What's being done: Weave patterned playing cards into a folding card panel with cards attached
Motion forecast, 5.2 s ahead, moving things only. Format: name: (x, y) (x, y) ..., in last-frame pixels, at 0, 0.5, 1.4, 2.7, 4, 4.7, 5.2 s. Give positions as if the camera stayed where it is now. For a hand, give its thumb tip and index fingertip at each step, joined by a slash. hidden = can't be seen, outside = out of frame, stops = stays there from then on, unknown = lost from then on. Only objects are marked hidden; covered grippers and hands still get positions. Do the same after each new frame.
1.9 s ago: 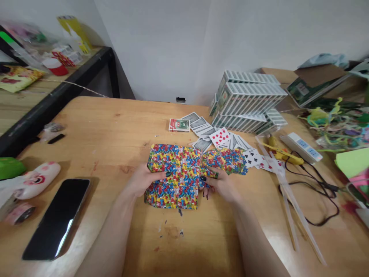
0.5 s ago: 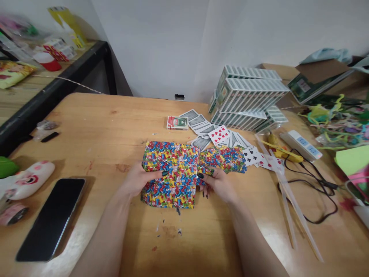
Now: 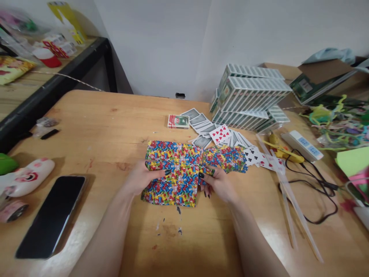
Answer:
woven panel of colorful playing cards: (172, 174) (173, 174) (173, 169) (182, 175) (169, 169) (174, 174) (176, 175)
left hand: (168, 172)/(166, 166) (169, 173)/(168, 163) (168, 171)/(166, 161) (165, 158)/(150, 136) (157, 164)/(154, 158) (163, 169)/(160, 162) (165, 172)/(163, 164)
right hand: (198, 175)/(203, 179) (199, 174)/(204, 184) (209, 166)/(212, 161) (209, 170)/(209, 169) (202, 182)/(195, 169) (196, 180)/(195, 172) (195, 175)/(199, 173)

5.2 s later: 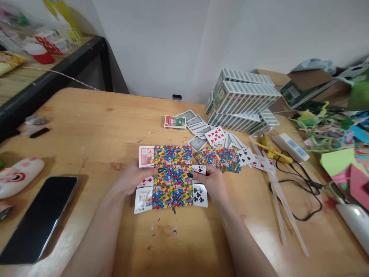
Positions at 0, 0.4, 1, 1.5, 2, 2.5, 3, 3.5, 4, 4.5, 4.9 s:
woven panel of colorful playing cards: (172, 175) (172, 178) (171, 180) (170, 178) (171, 179) (169, 173) (166, 170) (166, 170) (166, 171) (166, 175) (165, 174)
left hand: (162, 172)/(159, 164) (161, 173)/(159, 165) (161, 174)/(159, 166) (160, 172)/(157, 165) (161, 173)/(158, 165) (157, 169)/(155, 162) (154, 165)/(150, 158) (155, 166)/(151, 159) (155, 168)/(153, 159) (155, 169)/(153, 160) (156, 168)/(152, 163)
right hand: (191, 175)/(194, 173) (193, 177)/(200, 178) (193, 181)/(203, 181) (194, 178)/(203, 178) (196, 177)/(207, 179) (198, 170)/(199, 173) (195, 181)/(190, 172) (190, 184)/(190, 176) (192, 189)/(192, 186) (194, 194)/(191, 190) (194, 174)/(196, 179)

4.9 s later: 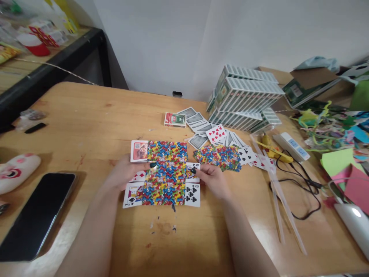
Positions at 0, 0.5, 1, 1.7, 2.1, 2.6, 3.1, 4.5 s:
red diamonds card with colorful patterned back: hidden hidden hidden hidden hidden (207, 157) (209, 157) (198, 157)
right hand: (195, 173)/(196, 177) (194, 174)/(197, 180) (193, 174)/(196, 179) (197, 188)/(187, 174) (201, 176)/(194, 167) (204, 164)/(213, 149) (212, 159)/(216, 156) (204, 169)/(201, 158)

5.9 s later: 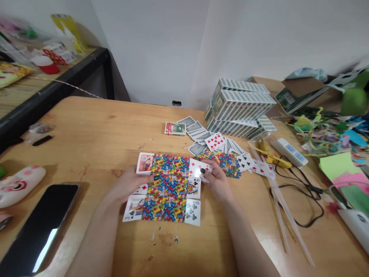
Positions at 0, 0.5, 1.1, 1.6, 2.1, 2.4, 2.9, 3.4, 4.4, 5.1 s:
woven panel of colorful playing cards: (168, 187) (169, 189) (170, 191) (170, 191) (166, 196) (165, 196) (168, 200) (176, 213) (174, 201) (173, 199)
red diamonds card with colorful patterned back: (197, 168) (197, 172) (199, 173) (198, 172) (196, 176) (193, 173) (194, 175) (191, 177) (193, 171) (194, 171)
left hand: (157, 179)/(157, 172) (158, 180)/(158, 173) (161, 179)/(159, 175) (161, 180)/(160, 174) (150, 175)/(155, 165) (152, 173)/(156, 159) (159, 175)/(162, 161) (164, 184)/(166, 183) (168, 174)/(172, 173) (169, 173)/(173, 172)
right hand: (203, 171)/(202, 163) (203, 173)/(201, 164) (203, 172)/(201, 165) (202, 171)/(201, 165) (199, 176)/(201, 169) (197, 175)/(197, 171) (195, 174)/(194, 171) (193, 172)/(192, 172) (198, 166)/(197, 166) (197, 167)/(197, 170)

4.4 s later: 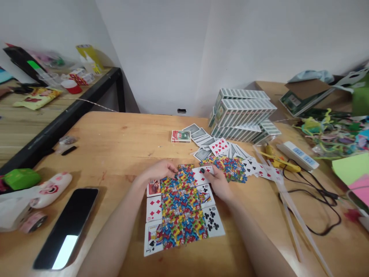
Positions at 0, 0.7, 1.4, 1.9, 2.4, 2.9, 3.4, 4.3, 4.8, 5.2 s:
woven panel of colorful playing cards: (182, 205) (181, 202) (179, 200) (180, 193) (178, 193) (178, 194) (178, 194) (177, 195) (180, 194) (184, 196)
red diamonds card with colorful patterned back: (199, 175) (200, 176) (197, 173) (198, 168) (197, 169) (196, 170) (197, 171) (197, 172) (197, 167) (196, 165)
left hand: (175, 179)/(179, 178) (177, 177)/(180, 177) (173, 174)/(178, 173) (174, 169)/(178, 167) (173, 168)/(179, 167) (173, 168)/(178, 167) (174, 170)/(179, 168) (174, 170)/(179, 169) (176, 172)/(184, 168) (178, 169)/(176, 169)

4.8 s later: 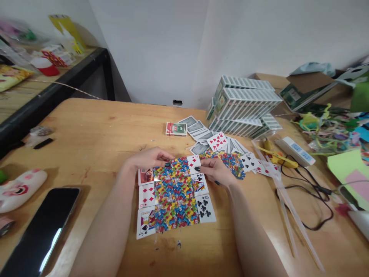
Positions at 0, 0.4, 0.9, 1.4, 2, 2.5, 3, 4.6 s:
woven panel of colorful playing cards: (175, 193) (179, 196) (190, 165) (188, 191) (187, 197) (190, 169) (191, 148) (210, 153)
red diamonds card with colorful patterned back: (193, 164) (193, 161) (177, 138) (174, 161) (172, 166) (158, 155) (159, 154) (183, 159)
left hand: (170, 169)/(179, 165) (173, 166)/(170, 166) (174, 160)/(174, 147) (173, 173)/(174, 165) (177, 178)/(180, 175) (168, 162)/(169, 156) (170, 155)/(171, 150) (176, 159)/(191, 165)
right hand: (198, 168)/(197, 171) (208, 158)/(199, 163) (204, 162)/(204, 157) (200, 173)/(199, 164) (198, 177)/(197, 167) (227, 157)/(206, 159) (179, 178)/(179, 176) (195, 165)/(188, 165)

